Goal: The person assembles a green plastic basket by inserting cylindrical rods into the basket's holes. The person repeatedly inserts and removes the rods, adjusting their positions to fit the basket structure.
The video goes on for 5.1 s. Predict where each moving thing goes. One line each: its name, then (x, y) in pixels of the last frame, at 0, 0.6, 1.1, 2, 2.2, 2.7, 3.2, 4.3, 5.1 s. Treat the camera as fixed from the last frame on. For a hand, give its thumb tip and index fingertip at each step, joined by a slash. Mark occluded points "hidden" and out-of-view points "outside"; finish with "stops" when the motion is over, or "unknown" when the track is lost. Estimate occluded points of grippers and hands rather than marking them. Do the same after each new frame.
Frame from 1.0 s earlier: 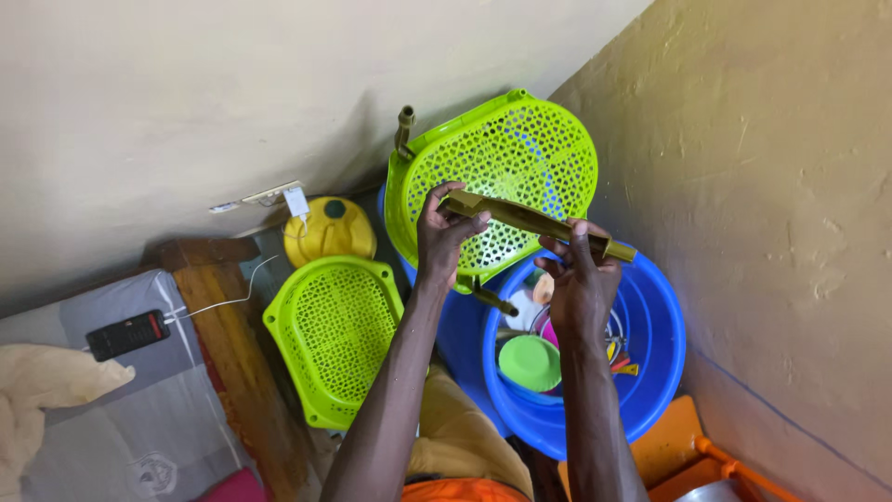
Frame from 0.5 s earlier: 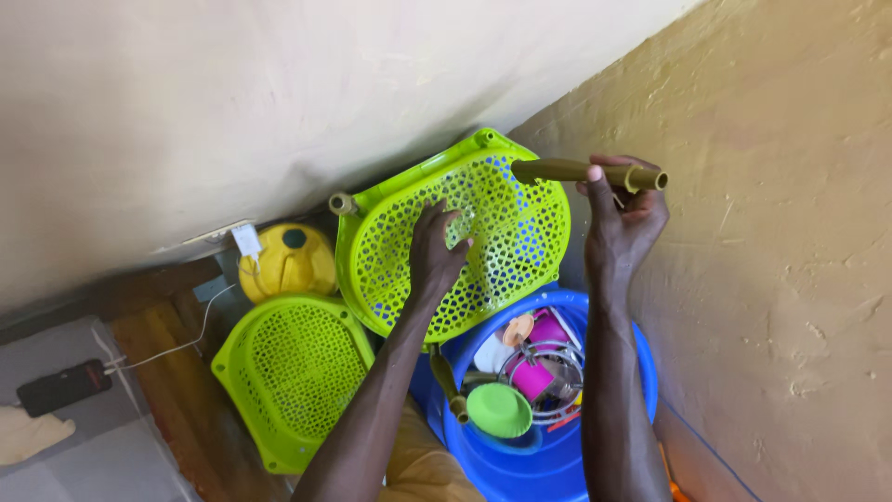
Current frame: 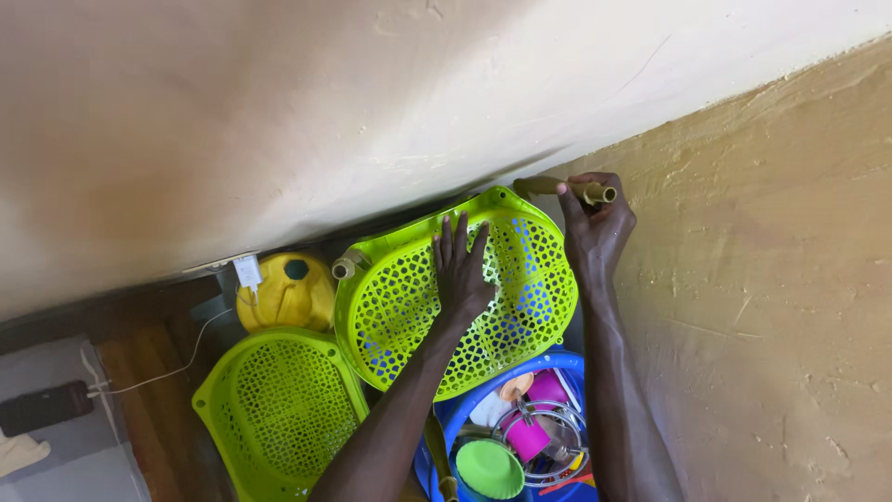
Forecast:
olive-brown plastic rod: (564, 188) (542, 181) (538, 182) (543, 184) (541, 183) (543, 180) (544, 175) (533, 184) (542, 178)
right hand: (559, 186)/(576, 183) (534, 177)/(555, 178) (533, 176)/(551, 176) (536, 177)/(553, 178) (535, 175)/(552, 177) (536, 173)/(553, 176) (538, 169)/(556, 171) (527, 177)/(541, 180) (537, 173)/(554, 177)

